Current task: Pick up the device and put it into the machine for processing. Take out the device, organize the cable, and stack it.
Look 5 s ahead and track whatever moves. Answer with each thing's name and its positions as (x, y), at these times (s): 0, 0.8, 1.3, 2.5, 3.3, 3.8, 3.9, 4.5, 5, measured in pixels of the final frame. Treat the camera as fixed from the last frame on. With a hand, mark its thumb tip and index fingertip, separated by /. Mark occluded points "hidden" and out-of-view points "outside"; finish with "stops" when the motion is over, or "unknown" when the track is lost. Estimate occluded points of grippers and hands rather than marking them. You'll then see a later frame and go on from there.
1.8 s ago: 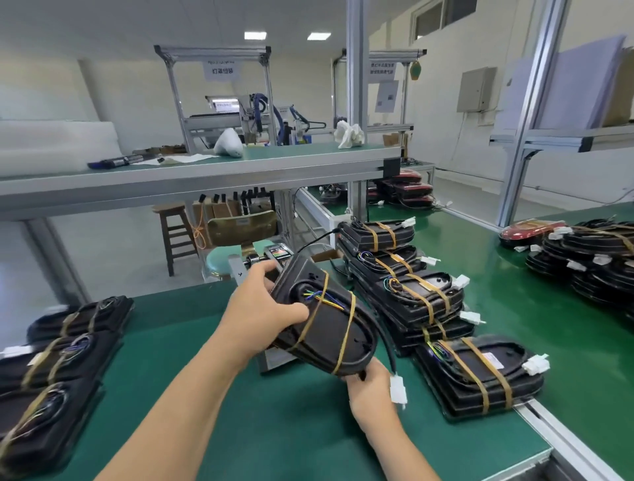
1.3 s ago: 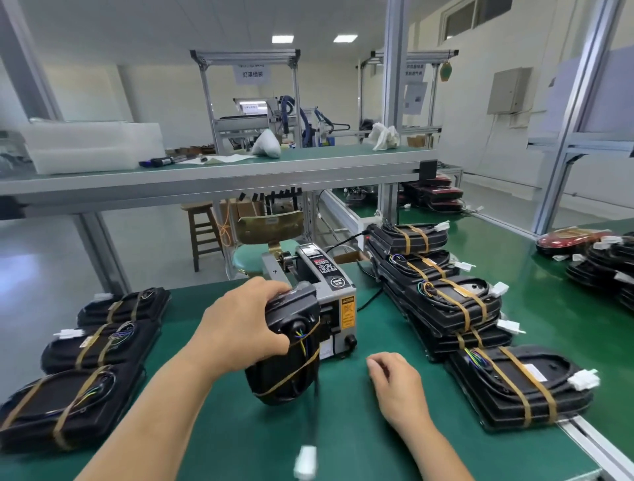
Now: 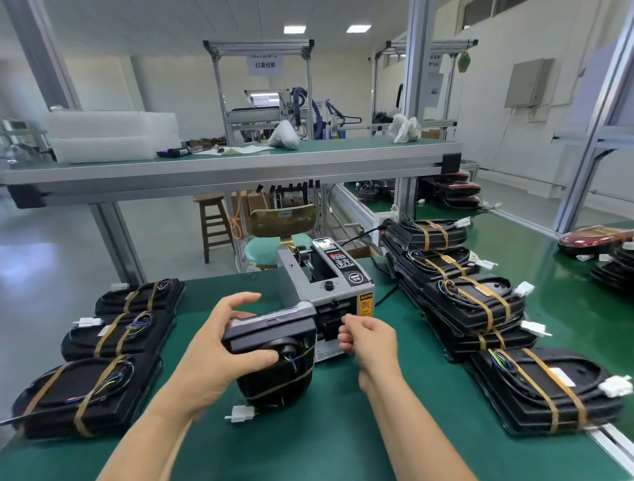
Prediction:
black tail light with rubber bands and cable: (277, 355) (289, 366) (277, 361) (269, 362) (271, 359) (269, 358) (269, 358) (270, 361) (273, 368)
left hand: (278, 364)/(266, 299) (263, 312)/(273, 326) (239, 309)/(252, 326) (264, 320)/(251, 324) (270, 316)/(244, 322) (267, 317)/(244, 326) (269, 317)/(253, 322) (241, 321)/(272, 294) (269, 351)/(253, 339)
right hand: (345, 323)/(341, 326) (339, 319)/(344, 322) (323, 297)/(326, 305) (278, 330)/(268, 333) (345, 322)/(338, 320) (345, 317)/(343, 318) (345, 317)/(342, 319) (340, 319)/(336, 320) (297, 316)/(293, 318)

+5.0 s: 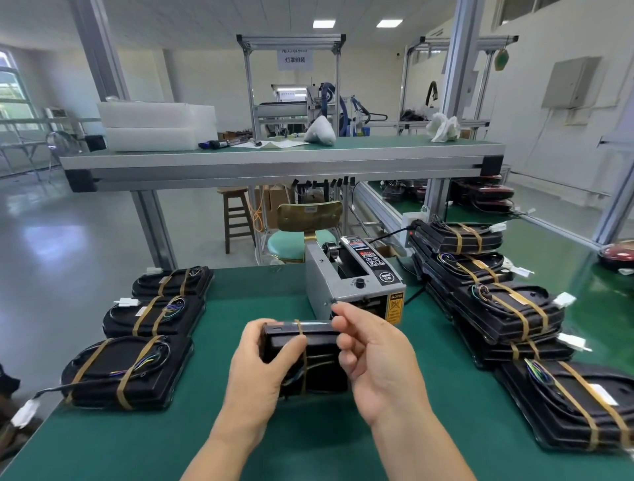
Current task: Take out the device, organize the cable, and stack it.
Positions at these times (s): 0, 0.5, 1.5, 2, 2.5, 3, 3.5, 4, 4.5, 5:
black tail light with rubber bands and cable: (308, 359) (344, 368) (343, 368) (343, 368) (342, 367) (343, 367) (342, 372) (345, 372) (350, 367) (351, 369)
left hand: (306, 342)/(288, 329) (314, 352)/(306, 321) (303, 361)/(308, 333) (302, 368)/(310, 344) (301, 364)/(308, 346) (286, 342)/(304, 346) (288, 340)/(303, 342) (306, 338)/(308, 343) (359, 362)/(338, 336) (353, 364)/(349, 322)
right hand: (334, 310)/(329, 312) (314, 347)/(304, 346) (303, 352)/(293, 356) (304, 353)/(293, 353) (302, 354)/(292, 353) (303, 352)/(292, 354) (383, 305)/(375, 308) (373, 315)/(371, 317) (368, 316)/(372, 326) (361, 326)/(361, 329)

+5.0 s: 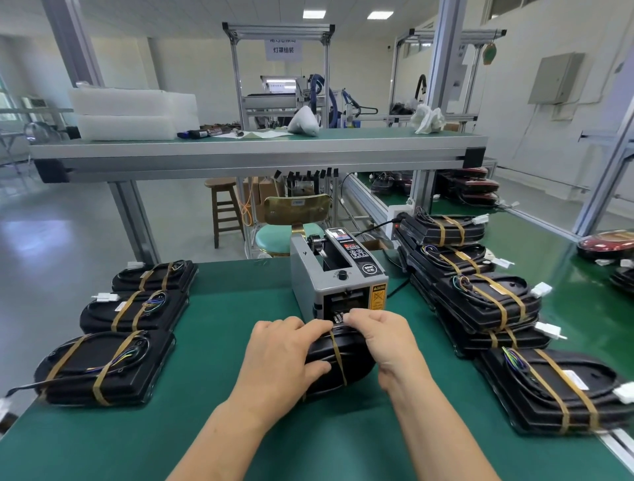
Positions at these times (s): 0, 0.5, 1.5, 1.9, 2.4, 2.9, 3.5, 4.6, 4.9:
black tail light with rubber bands and cable: (332, 361) (331, 360) (330, 358) (330, 359) (331, 360) (332, 358) (307, 335) (287, 348) (284, 349)
left hand: (333, 355)/(330, 314) (332, 355)/(331, 315) (332, 355)/(330, 318) (330, 357)/(338, 320) (334, 354)/(341, 319) (327, 368)/(339, 326) (318, 341)/(300, 293) (305, 374)/(303, 329) (295, 371)/(300, 328)
right hand: (342, 318)/(343, 321) (343, 324)/(345, 339) (341, 323)/(343, 340) (340, 325)/(339, 336) (359, 304)/(357, 323) (353, 338)/(355, 332) (307, 354)/(324, 325) (350, 306)/(352, 312) (352, 307)/(350, 309)

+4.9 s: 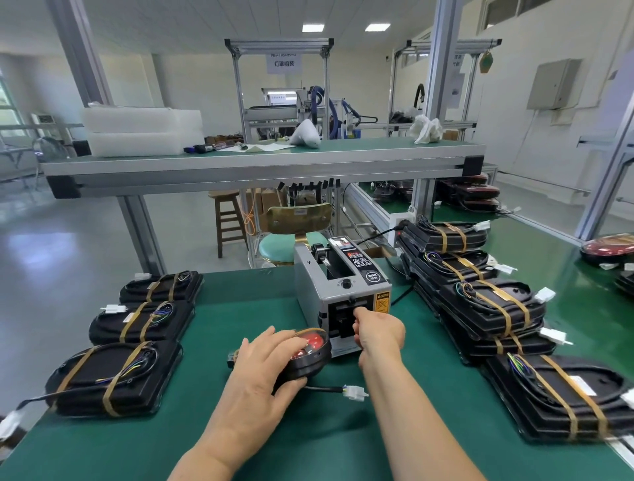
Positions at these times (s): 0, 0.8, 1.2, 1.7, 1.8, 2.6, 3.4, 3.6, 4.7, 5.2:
black tail light with rubber bands and cable: (290, 357) (285, 348) (284, 348) (286, 346) (287, 346) (290, 343) (298, 366) (301, 363) (310, 363) (306, 365)
left hand: (302, 379)/(306, 336) (293, 362)/(297, 331) (292, 361)/(297, 332) (292, 362)/(298, 330) (292, 361)/(299, 330) (291, 360)/(291, 324) (318, 355)/(308, 322) (315, 355)/(315, 323) (289, 375)/(296, 323) (288, 374)/(298, 323)
right hand: (356, 315)/(354, 317) (310, 335)/(308, 339) (308, 335)/(305, 339) (308, 336)/(305, 341) (307, 336)/(305, 340) (297, 322)/(313, 313) (347, 337)/(346, 320) (363, 320)/(359, 322) (322, 331)/(317, 332) (313, 336)/(306, 336)

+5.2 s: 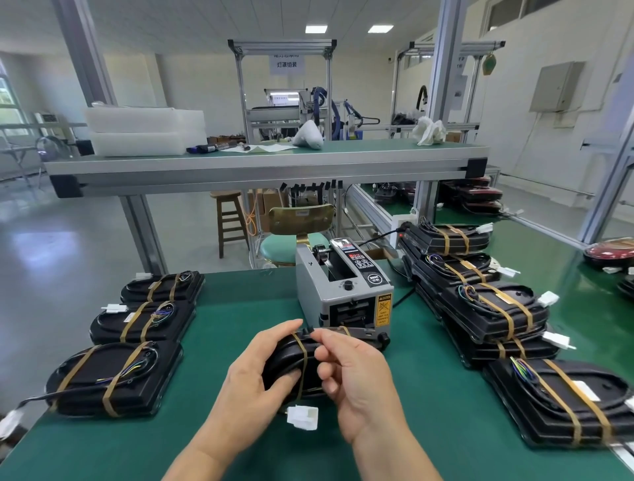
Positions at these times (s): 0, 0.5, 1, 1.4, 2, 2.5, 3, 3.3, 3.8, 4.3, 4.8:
left hand: (289, 376)/(299, 325) (293, 374)/(304, 330) (293, 376)/(307, 335) (278, 378)/(303, 341) (270, 381)/(299, 337) (299, 369)/(311, 328) (320, 353)/(329, 326) (320, 351)/(328, 325) (319, 349)/(325, 320) (319, 350)/(325, 320) (319, 350)/(333, 321)
right hand: (315, 338)/(307, 338) (312, 341)/(306, 341) (335, 331)/(324, 327) (351, 325)/(341, 316) (362, 323)/(358, 324) (356, 318)/(353, 317) (348, 325)/(346, 328) (350, 328)/(341, 325) stops

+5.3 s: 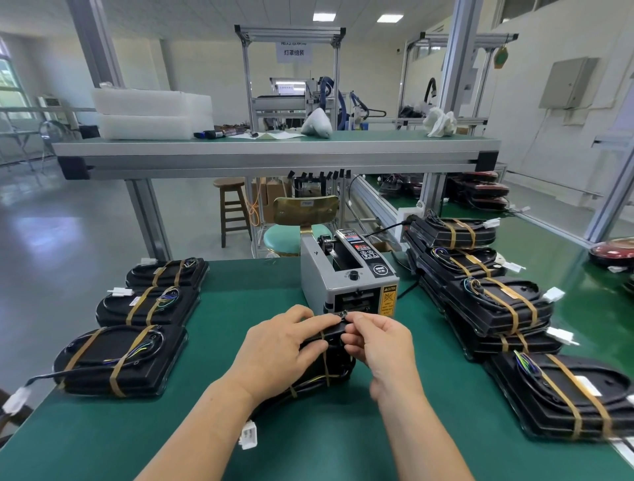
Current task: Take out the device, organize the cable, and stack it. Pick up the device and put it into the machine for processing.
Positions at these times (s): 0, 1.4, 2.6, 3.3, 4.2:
black tail light with rubber bands and cable: (309, 363) (292, 360) (92, 417) (62, 445) (88, 443)
left hand: (326, 336)/(339, 311) (278, 375)/(259, 328) outside/(35, 397) outside (301, 360)/(294, 341)
right hand: (354, 319)/(344, 317) (344, 316)/(338, 343) (135, 404)/(153, 408) (99, 418)/(147, 436) (359, 361)/(350, 367)

